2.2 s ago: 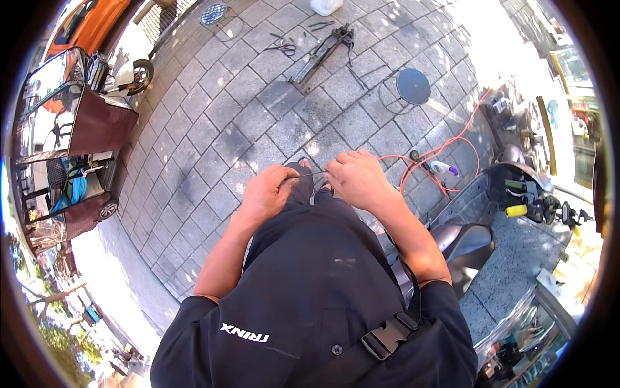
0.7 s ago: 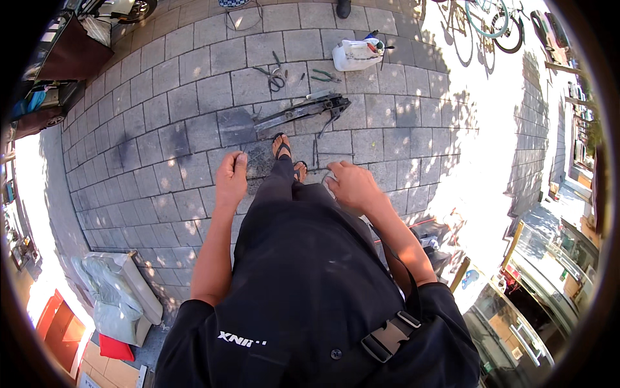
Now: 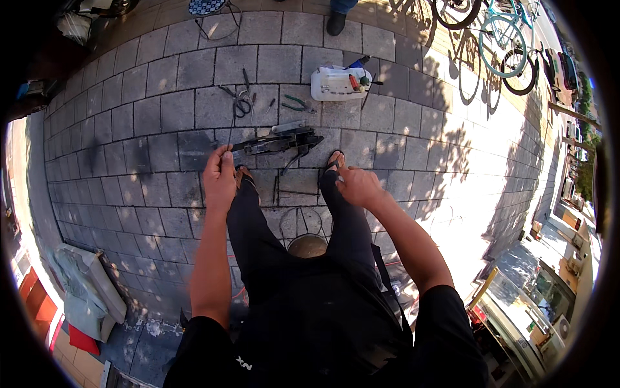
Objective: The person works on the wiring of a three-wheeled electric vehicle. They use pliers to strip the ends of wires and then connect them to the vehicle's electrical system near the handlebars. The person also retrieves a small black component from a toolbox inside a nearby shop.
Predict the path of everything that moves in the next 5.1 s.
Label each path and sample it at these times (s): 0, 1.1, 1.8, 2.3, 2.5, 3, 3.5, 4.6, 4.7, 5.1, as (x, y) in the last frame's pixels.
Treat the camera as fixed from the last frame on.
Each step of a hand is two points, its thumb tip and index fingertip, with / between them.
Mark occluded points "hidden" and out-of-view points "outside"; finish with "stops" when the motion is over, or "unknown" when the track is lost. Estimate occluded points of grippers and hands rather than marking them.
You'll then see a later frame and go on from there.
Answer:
thin dark metal wire: hidden (222, 152) (226, 156) (220, 163) (219, 161) (237, 143) (269, 152) (269, 163) stops
green-handled pliers: (298, 105) (298, 105) (298, 105) (298, 105) (298, 103) (294, 116) (303, 176) (300, 189) (298, 191) (294, 191)
white plastic jug holding tools: (339, 83) (341, 86) (350, 97) stops
left hand: (229, 155)/(231, 149) (229, 166)/(226, 154) (230, 165)/(232, 154) (218, 168)/(219, 158) (220, 166)/(218, 156) (239, 159)/(243, 151) (263, 165)/(267, 157) (264, 167)/(270, 160) (264, 167)/(269, 160) (268, 173)/(271, 157)
right hand: (338, 184)/(343, 178) (350, 81)/(344, 75) (357, 108)/(352, 103) (298, 105)/(299, 108) (300, 105)/(300, 109) (296, 109)/(295, 109) (313, 171)/(313, 169) (305, 184)/(303, 175) stops

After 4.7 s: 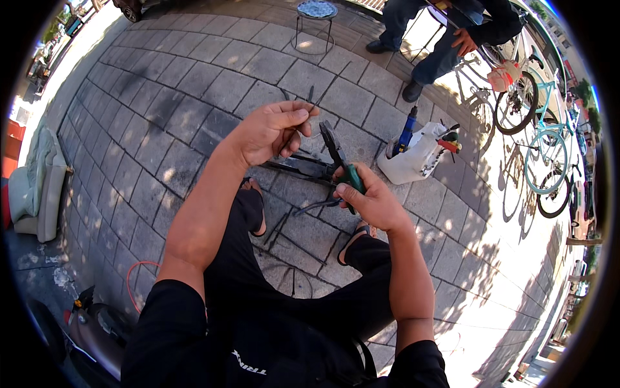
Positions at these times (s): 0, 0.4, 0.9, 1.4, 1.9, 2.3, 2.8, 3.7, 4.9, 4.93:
thin dark metal wire: (315, 113) (316, 118) (326, 122) (329, 117) (334, 115) (331, 118) (332, 120) (349, 132) (344, 137) (345, 137)
left hand: (304, 112)/(315, 114) (305, 125)/(318, 114) (303, 131)/(310, 130) (306, 131)/(307, 140) (305, 133)/(307, 142) (301, 138)/(302, 147) (304, 140)/(305, 149) (321, 149)/(322, 159) (317, 140)/(324, 153) (318, 143)/(324, 153)

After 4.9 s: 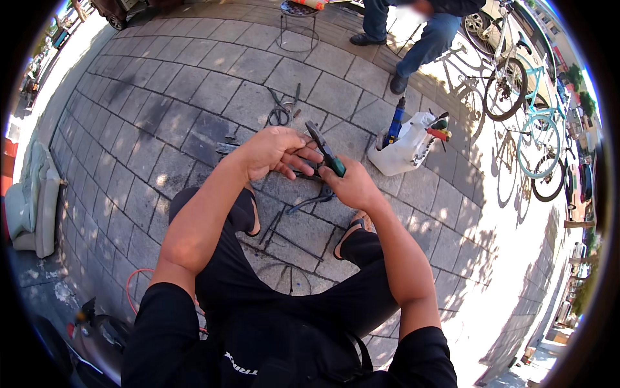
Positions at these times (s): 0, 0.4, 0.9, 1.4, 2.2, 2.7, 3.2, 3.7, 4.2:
thin dark metal wire: (330, 130) (337, 121) (336, 122) (345, 129) (299, 204) (149, 133) (33, 143) (42, 105) (54, 54)
green-handled pliers: (326, 152) (323, 151) (322, 153) (328, 158) (321, 222) (191, 132) (48, 132) (46, 98) (56, 50)
left hand: (303, 138)/(311, 148) (301, 142)/(308, 145) (305, 146)/(309, 150) (313, 151)/(313, 153) (305, 202)/(302, 207) (145, 132)/(158, 142) (26, 149)/(35, 151) (43, 95)/(48, 98) (54, 52)/(56, 54)
right hand: (323, 170)/(333, 172) (324, 168)/(333, 168) (329, 173)/(332, 170) (332, 179)/(339, 177) (323, 233)/(331, 238) (187, 148)/(213, 146) (43, 147)/(51, 149) (43, 105)/(45, 106) (53, 56)/(53, 57)

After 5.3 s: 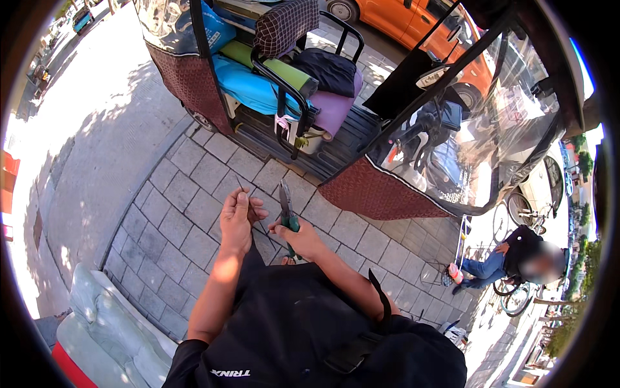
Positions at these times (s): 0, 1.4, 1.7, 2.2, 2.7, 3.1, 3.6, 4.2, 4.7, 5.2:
thin dark metal wire: (246, 197) (389, 126) (384, 150) hidden hidden hidden hidden hidden hidden hidden
green-handled pliers: (288, 211) (343, 162) (338, 167) (319, 191) (315, 203) (314, 205) (319, 200) (316, 202) hidden hidden
left hand: (240, 194)/(247, 190) (386, 125)/(387, 129) (397, 141)/(397, 146) (415, 165)/(414, 169) (415, 164)/(410, 169) (414, 165)/(409, 171) (415, 164)/(410, 171) (413, 165)/(407, 173) stops
right hand: (277, 227)/(276, 229) (328, 158)/(325, 159) (325, 162)/(322, 162) (311, 182)/(308, 185) (309, 192)/(304, 199) (309, 193)/(304, 199) (313, 189)/(309, 196) (311, 192)/(307, 197) stops

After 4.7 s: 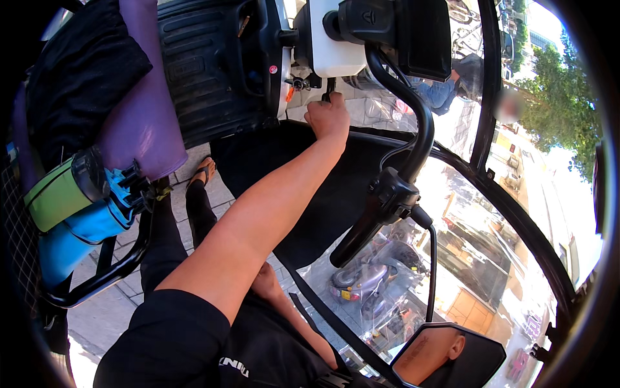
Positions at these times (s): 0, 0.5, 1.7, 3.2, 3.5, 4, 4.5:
thin dark metal wire: hidden hidden hidden (222, 349) (242, 369) (275, 356) (284, 321)
green-handled pliers: hidden hidden hidden (240, 325) (263, 350) (285, 340) (287, 321)
left hand: (335, 94)/(325, 107) (335, 95)/(326, 108) (332, 97)/(324, 110) (226, 352)/(223, 346) (251, 370)/(249, 367) (283, 355)/(281, 352) (281, 326)/(279, 320)
right hand: (243, 265)/(246, 269) (244, 263)/(246, 267) (243, 264)/(244, 266) (246, 324)/(247, 321) (275, 344)/(283, 350) (290, 338)/(300, 338) (288, 325)/(293, 318)

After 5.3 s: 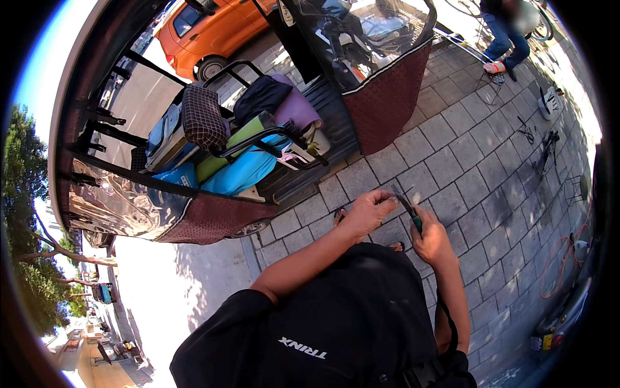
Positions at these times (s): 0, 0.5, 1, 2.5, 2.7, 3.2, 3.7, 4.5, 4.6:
thin dark metal wire: (401, 194) (407, 200) (450, 215) (582, 193) (587, 189) hidden hidden hidden hidden
green-handled pliers: (411, 210) (414, 216) (443, 232) (571, 218) (578, 212) (594, 207) hidden (594, 201) (596, 203)
left hand: (396, 202)/(396, 200) (406, 204)/(405, 205) (450, 217)/(447, 220) (580, 184)/(578, 183) (583, 176)/(582, 175) unknown
right hand: (414, 225)/(417, 208) (416, 233)/(423, 234) (436, 238)/(436, 248) (568, 218)/(562, 225) (575, 213)/(571, 221) (589, 203)/(589, 206) (596, 197)/(596, 200) (593, 198)/(592, 204) (594, 201)/(594, 206)

